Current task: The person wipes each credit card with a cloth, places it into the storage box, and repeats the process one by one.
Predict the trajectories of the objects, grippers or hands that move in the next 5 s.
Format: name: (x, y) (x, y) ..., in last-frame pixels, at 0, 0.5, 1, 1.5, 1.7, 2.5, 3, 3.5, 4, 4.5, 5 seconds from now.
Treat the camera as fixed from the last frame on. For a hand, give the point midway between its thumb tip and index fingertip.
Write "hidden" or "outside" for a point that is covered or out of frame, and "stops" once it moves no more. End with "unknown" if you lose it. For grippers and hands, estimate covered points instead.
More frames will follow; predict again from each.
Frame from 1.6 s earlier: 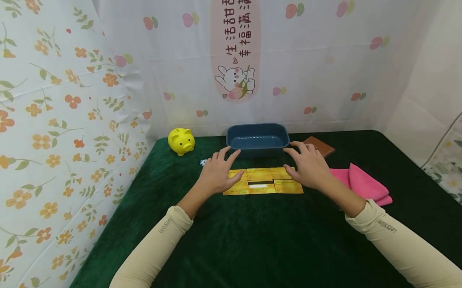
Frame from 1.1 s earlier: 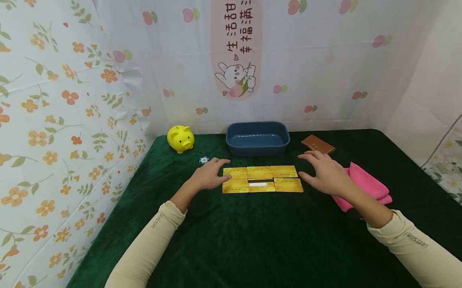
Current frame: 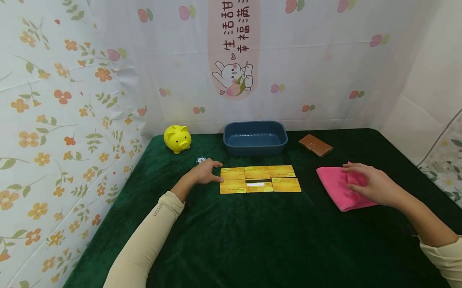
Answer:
gold credit card: (232, 173) (232, 173) (232, 173) (232, 173) (232, 173) (232, 172) (232, 170) (230, 166) (231, 165) (234, 162) (244, 163)
pink cloth with black trim: (345, 189) (345, 189) (345, 189) (346, 184) (346, 184) (348, 180) (343, 174) (345, 174) (340, 173) (329, 172) (317, 178)
left hand: (226, 173) (225, 173) (226, 173) (225, 175) (225, 174) (224, 173) (222, 170) (222, 163) (223, 162) (226, 160) (237, 163)
right hand: (349, 180) (357, 184) (363, 181) (367, 181) (367, 180) (362, 179) (356, 170) (345, 170) (341, 170) (335, 170) (325, 172)

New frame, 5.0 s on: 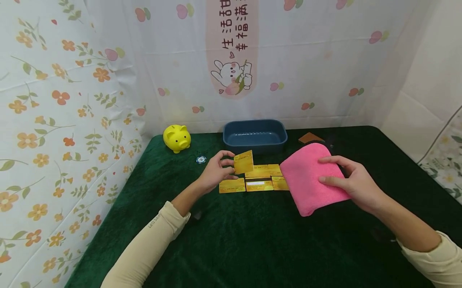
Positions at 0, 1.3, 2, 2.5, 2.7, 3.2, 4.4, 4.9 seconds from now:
gold credit card: (243, 162) (271, 176) (264, 173) (260, 169) (261, 170) (256, 168) (260, 170) (261, 172)
pink cloth with black trim: (313, 178) (303, 177) (308, 171) (312, 164) (310, 165) (297, 170) (296, 165) (288, 165)
left hand: (237, 162) (262, 170) (254, 166) (251, 164) (252, 164) (251, 163) (255, 166) (261, 168)
right hand: (325, 170) (312, 166) (321, 157) (331, 152) (331, 152) (315, 157) (314, 151) (301, 160)

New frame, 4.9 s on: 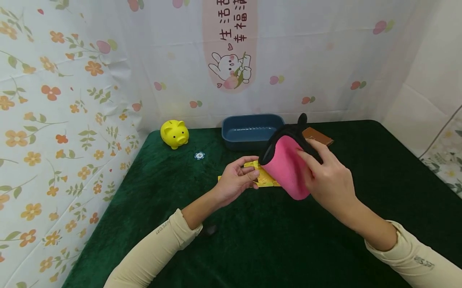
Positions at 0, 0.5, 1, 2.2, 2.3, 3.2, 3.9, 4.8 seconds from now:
gold credit card: (261, 170) (258, 168) (268, 165) (269, 163) (269, 162) (263, 161) (261, 163) (255, 166)
pink cloth with black trim: (289, 162) (281, 160) (293, 159) (297, 160) (300, 160) (303, 178) (296, 178) (287, 187)
right hand: (302, 157) (287, 171) (303, 156) (306, 150) (309, 145) (312, 158) (301, 158) (287, 165)

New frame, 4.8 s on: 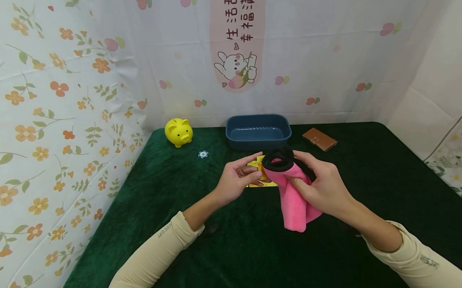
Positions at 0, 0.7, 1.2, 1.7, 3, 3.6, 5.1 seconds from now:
gold credit card: (260, 166) (261, 162) (266, 158) (271, 155) (270, 167) (266, 160) (271, 162)
pink cloth with black trim: (292, 187) (294, 190) (291, 183) (290, 188) (310, 178) (311, 181) (318, 180)
left hand: (264, 163) (266, 163) (265, 164) (260, 158) (258, 164) (254, 156) (259, 164)
right hand: (293, 165) (293, 171) (294, 161) (290, 171) (313, 160) (312, 164) (323, 162)

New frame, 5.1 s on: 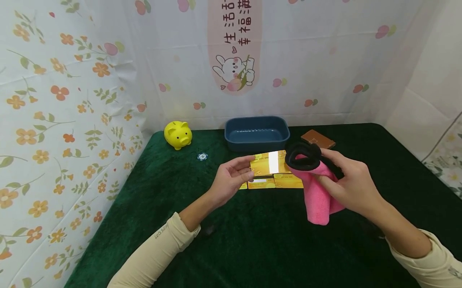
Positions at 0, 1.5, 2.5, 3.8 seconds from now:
pink cloth with black trim: (315, 181) (316, 179) (307, 180) (304, 182)
right hand: (320, 163) (321, 160) (314, 161) (307, 161)

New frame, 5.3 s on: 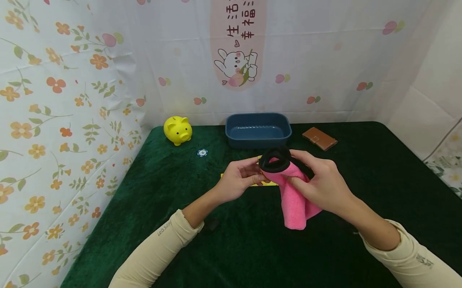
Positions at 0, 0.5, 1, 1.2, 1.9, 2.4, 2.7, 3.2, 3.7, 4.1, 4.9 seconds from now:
gold credit card: hidden (261, 161) (269, 157) (269, 159) (268, 161) (271, 167) (269, 169) (271, 156) (266, 161) (266, 162) (260, 149)
pink cloth with black trim: (291, 186) (294, 190) (297, 195) (301, 194) (311, 186) (311, 182) (305, 184) (292, 195) (302, 197) (310, 187) (319, 199)
left hand: (269, 168) (264, 160) (261, 159) (260, 158) (259, 159) (261, 162) (264, 163) (261, 159) (258, 158) (256, 158) (250, 147)
right hand: (291, 165) (293, 170) (294, 177) (299, 174) (310, 166) (313, 161) (304, 164) (290, 176) (299, 175) (311, 166) (317, 174)

